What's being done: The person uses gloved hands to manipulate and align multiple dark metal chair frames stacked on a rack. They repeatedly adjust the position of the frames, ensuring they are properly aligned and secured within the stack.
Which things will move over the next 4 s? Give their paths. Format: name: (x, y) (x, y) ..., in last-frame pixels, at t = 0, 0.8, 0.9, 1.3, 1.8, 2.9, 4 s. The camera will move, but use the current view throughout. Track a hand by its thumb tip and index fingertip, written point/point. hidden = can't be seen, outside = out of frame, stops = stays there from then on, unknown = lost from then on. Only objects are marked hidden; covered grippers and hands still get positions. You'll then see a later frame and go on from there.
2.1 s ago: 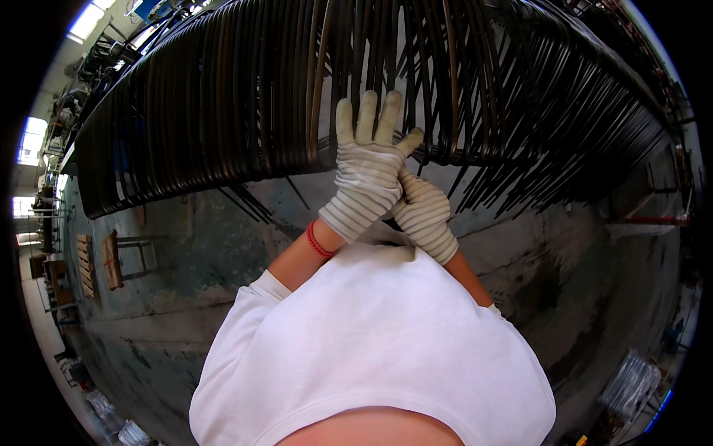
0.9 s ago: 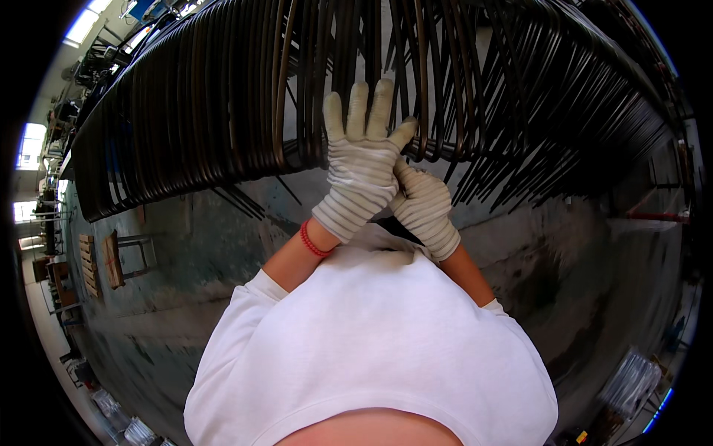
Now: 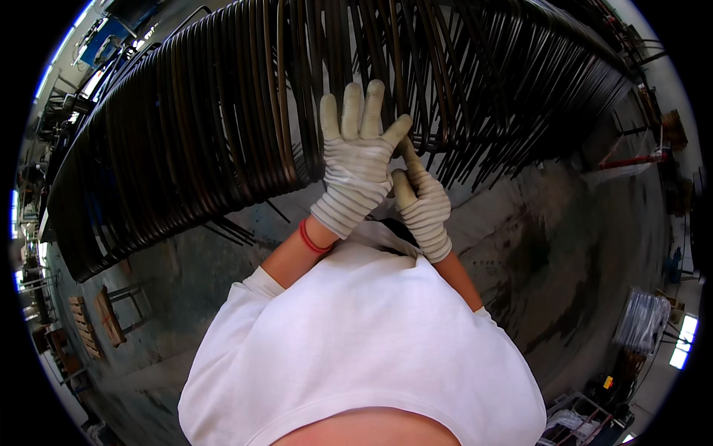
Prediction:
bunch of dark bent metal chair frames: (351, 58) (375, 65) (375, 65) (375, 64) (392, 58) (422, 67) (453, 58)
left hand: (382, 150)/(407, 118) (409, 152)/(435, 130) (410, 152)/(431, 131) (399, 148)/(412, 132) (426, 140)/(455, 122) (455, 135)/(466, 114) (448, 168)/(475, 131)
right hand: (396, 174)/(409, 136) (394, 169)/(401, 150) (403, 169)/(405, 154) (428, 162)/(448, 129) (417, 167)/(424, 152) (442, 167)/(447, 164) (474, 131)/(495, 113)

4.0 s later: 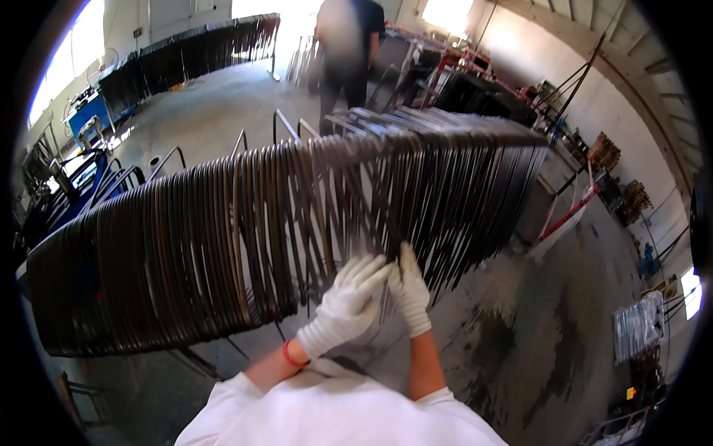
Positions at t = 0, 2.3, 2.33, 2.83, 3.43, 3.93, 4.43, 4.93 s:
bunch of dark bent metal chair frames: (362, 212) (261, 232) stops
white striped work glove: hidden hidden hidden hidden hidden (291, 310) (282, 308) (301, 300)
left hand: (367, 301)/(383, 268) (243, 324)/(254, 312) (242, 321)/(254, 310) (260, 312)/(264, 290) (259, 329)/(262, 284) (291, 307)/(326, 269) (292, 326)/(320, 288) (326, 326)/(351, 296)
right hand: (391, 265)/(407, 244) (319, 303)/(295, 282) (311, 310)/(293, 284) (291, 316)/(280, 298) (295, 320)/(288, 281) (348, 239)/(323, 231) (345, 239)/(319, 224) (331, 247)/(304, 229)

